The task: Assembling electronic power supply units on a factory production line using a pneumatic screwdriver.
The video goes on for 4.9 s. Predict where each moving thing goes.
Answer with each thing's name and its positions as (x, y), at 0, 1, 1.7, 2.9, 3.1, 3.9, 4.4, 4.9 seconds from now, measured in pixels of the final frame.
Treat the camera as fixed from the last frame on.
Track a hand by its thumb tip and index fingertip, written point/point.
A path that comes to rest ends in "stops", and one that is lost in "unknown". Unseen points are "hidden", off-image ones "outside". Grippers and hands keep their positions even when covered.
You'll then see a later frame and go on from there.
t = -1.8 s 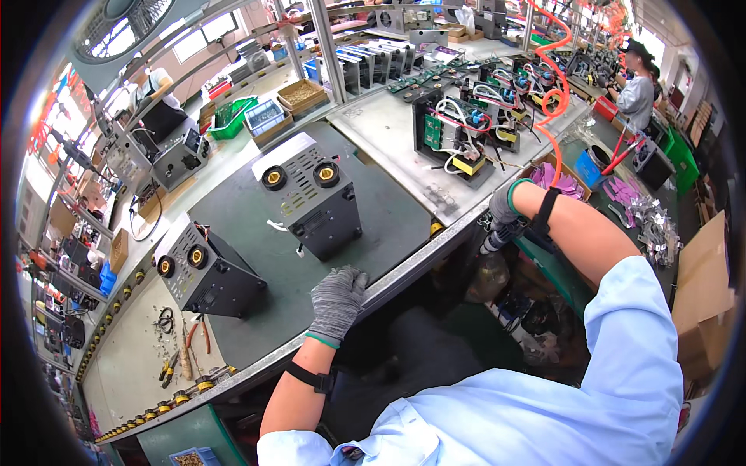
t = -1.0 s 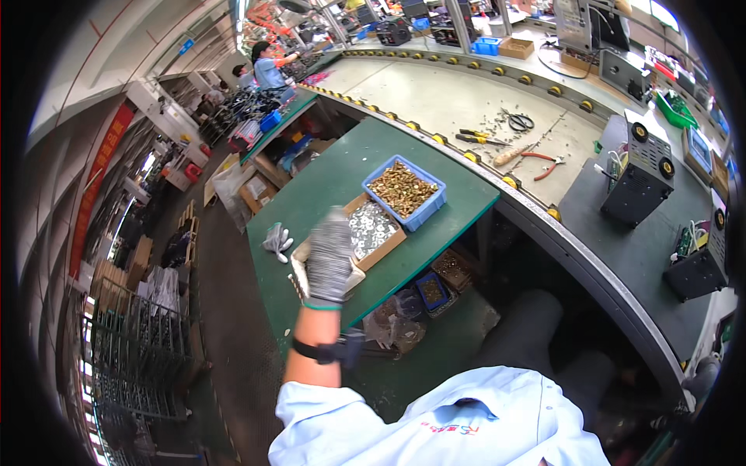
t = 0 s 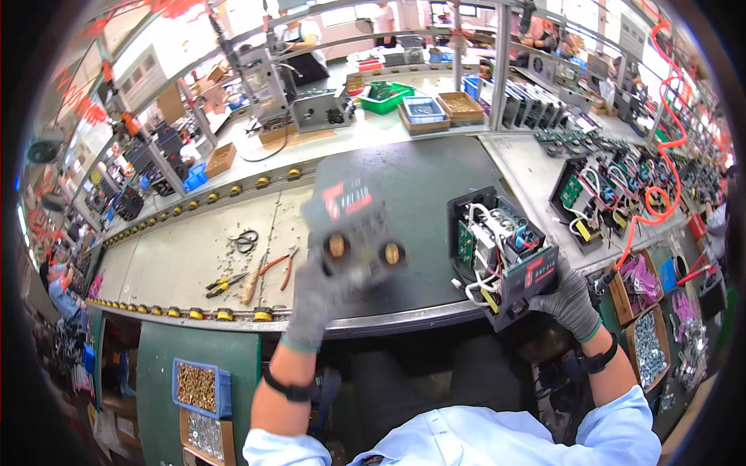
black power supply unit: (504, 256) (474, 211) stops
silver pneumatic screwdriver with orange hose: hidden hidden hidden (590, 305) (470, 340) (395, 369) (438, 355) (432, 333)
left hand: (369, 268)/(352, 252) (301, 229)/(292, 216) (209, 409)/(201, 395) (164, 389)/(170, 393) (188, 412)/(182, 409) (165, 413)/(174, 416) (306, 298)/(317, 294) (325, 288)/(334, 286)
right hand: (527, 297)/(542, 257) (536, 237)/(539, 221) (418, 266)/(417, 230) (616, 309)/(616, 297) (500, 351)/(491, 331) (413, 395)/(413, 385) (447, 368)/(443, 374) (442, 350)/(444, 358)

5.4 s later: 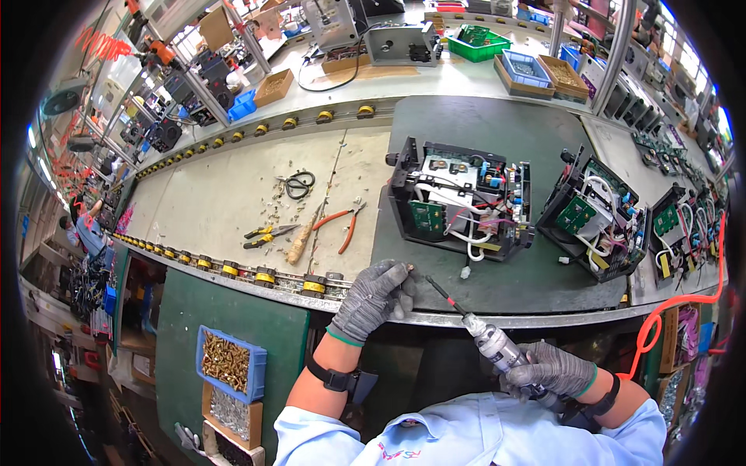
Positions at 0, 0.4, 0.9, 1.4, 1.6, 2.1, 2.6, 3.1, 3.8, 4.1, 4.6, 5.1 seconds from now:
silver pneumatic screwdriver with orange hose: (504, 352) (490, 355) (497, 355) (525, 353) (532, 361) (520, 365) (525, 361) (509, 367) (508, 358) (504, 360) (499, 362) (493, 359)
brass bolt with washer: (409, 269) (405, 281) (412, 273) hidden hidden hidden (376, 287) hidden hidden hidden (429, 271) (441, 261)
left hand: (400, 267)/(411, 274) (397, 270)/(403, 287) (416, 272)/(404, 274) (428, 275)/(426, 274) (426, 296)/(416, 287) (417, 266)/(413, 275) (381, 286)/(389, 276) (405, 274)/(414, 282) (432, 266)/(430, 277) (432, 261)/(430, 274) (417, 261)/(418, 264) (431, 264)/(435, 247)
right hand: (511, 378)/(504, 378) (499, 382)/(495, 379) (501, 385)/(492, 378) (528, 371)/(520, 374) (537, 378)/(527, 378) (523, 387)/(518, 384) (530, 386)/(525, 381) (516, 395)/(510, 386) (518, 381)/(508, 380) (516, 377)/(496, 382) (511, 382)/(493, 384) (503, 379)/(484, 379)

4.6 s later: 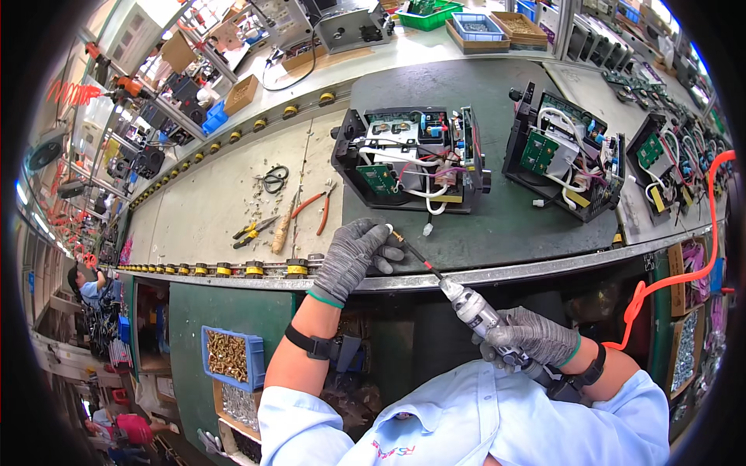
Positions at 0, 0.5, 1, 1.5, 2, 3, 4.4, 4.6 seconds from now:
black power supply unit: (410, 160) (410, 160) (412, 154) (421, 161) (421, 158) (431, 167) stops
silver pneumatic screwdriver with orange hose: (480, 317) (472, 314) (463, 300) (469, 318) (459, 313) (512, 327) (417, 313) (421, 323)
brass bolt with washer: (394, 233) (402, 220) (415, 186) (427, 197) hidden hidden hidden hidden
left hand: (384, 226)/(390, 229) (394, 225)/(398, 209) (364, 180)/(353, 173) (376, 202)/(353, 186) (378, 200)/(364, 188) (369, 315)/(371, 329) (356, 366)/(363, 374) (359, 355)/(370, 365)
right hand: (494, 337)/(481, 342) (483, 333)/(469, 337) (461, 313)/(452, 313) (496, 296)/(449, 327) (493, 283)/(438, 318) (524, 351)/(518, 330) (427, 327)/(425, 318) (430, 335)/(429, 321)

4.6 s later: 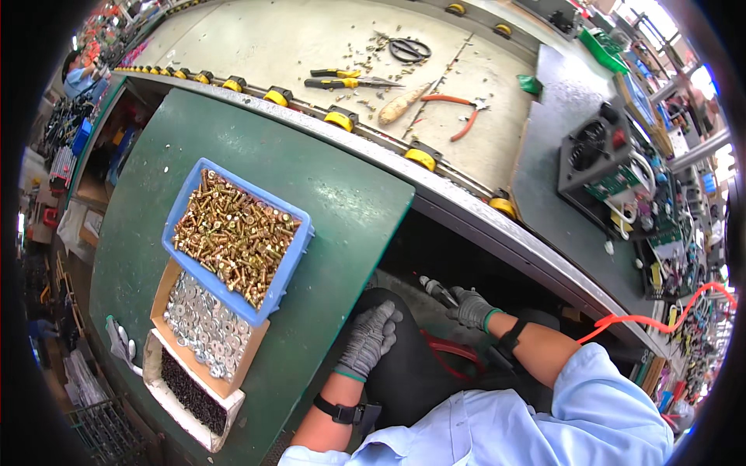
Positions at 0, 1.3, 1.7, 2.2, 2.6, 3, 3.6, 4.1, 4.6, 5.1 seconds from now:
silver pneumatic screwdriver with orange hose: (443, 295) (433, 287) (449, 307) (416, 285) (419, 286) (439, 290) hidden hidden (414, 300) (510, 360)
left hand: (391, 304)/(396, 321) (393, 312)/(393, 327) (391, 307)/(394, 323) (381, 322)/(383, 342) (383, 330)/(381, 342) (392, 311)/(395, 328) (378, 324)/(378, 342) (372, 331)/(372, 344) (369, 323)/(369, 334) (411, 279)/(417, 297)
right hand: (449, 312)/(450, 296) (429, 298)/(431, 295) (448, 320)/(451, 311) (403, 288)/(403, 294) (410, 283)/(411, 291) (426, 290)/(427, 294) (430, 294)/(428, 288) (425, 288)/(420, 281) (413, 304)/(412, 306) (519, 389)/(517, 349)

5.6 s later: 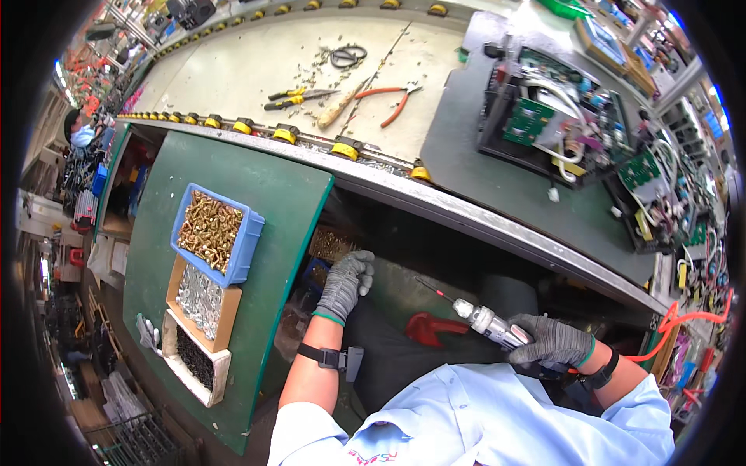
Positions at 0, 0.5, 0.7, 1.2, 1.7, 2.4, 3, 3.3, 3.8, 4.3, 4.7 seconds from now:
silver pneumatic screwdriver with orange hose: (499, 330) (502, 352) (498, 350) (489, 354) (502, 370) (343, 0) (399, 53) (415, 77) (418, 90) (407, 80) outside
left hand: (364, 259)/(371, 255) (397, 302)/(389, 305) (395, 300)/(390, 302) (408, 293)/(406, 295) (419, 354)/(425, 356) (426, 294)/(413, 231) (294, 316)/(313, 323) (296, 378)/(310, 377) (301, 373)/(317, 371) (308, 377)/(320, 373) (308, 147)/(285, 126)
right hand: (511, 358)/(505, 336) (509, 379)/(511, 351) (501, 374)/(501, 350) (482, 374)/(489, 354) (518, 385)/(516, 364) (355, 135)/(349, 28) (378, 48)/(389, 44) (399, 70)/(410, 68) (403, 83)/(414, 82) (391, 76)/(399, 73) (311, 3)/outside

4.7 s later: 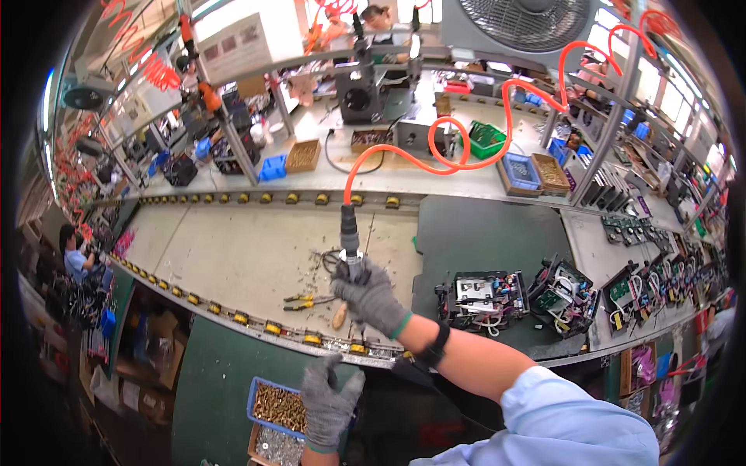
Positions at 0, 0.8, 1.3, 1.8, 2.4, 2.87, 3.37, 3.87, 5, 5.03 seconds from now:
black power supply unit: (483, 301) (483, 301) (483, 301) (493, 312) (492, 304) stops
silver pneumatic screwdriver with orange hose: (352, 266) (527, 436) (589, 372) (604, 337) (546, 416) (543, 413) (542, 410) (559, 409) (547, 389) (547, 388)
brass bolt with washer: hidden hidden hidden hidden (520, 351) (526, 351) (538, 351) (551, 350) (555, 322) (555, 322)
left hand: (362, 378)/(344, 366) (507, 443)/(511, 429) (543, 280)/(531, 275) (551, 300)/(536, 296) (531, 335)/(529, 339) (527, 347)/(526, 350) (538, 354)/(529, 361) (532, 344)/(530, 338) (561, 322)/(567, 307) (563, 316)/(566, 301)
right hand: (334, 285)/(341, 273) (519, 454)/(517, 439) (585, 381)/(576, 370) (603, 344)/(596, 333) (542, 432)/(537, 422) (541, 427)/(534, 422) (542, 427)/(535, 419) (563, 419)/(549, 417) (545, 403)/(536, 397) (545, 401)/(537, 394)

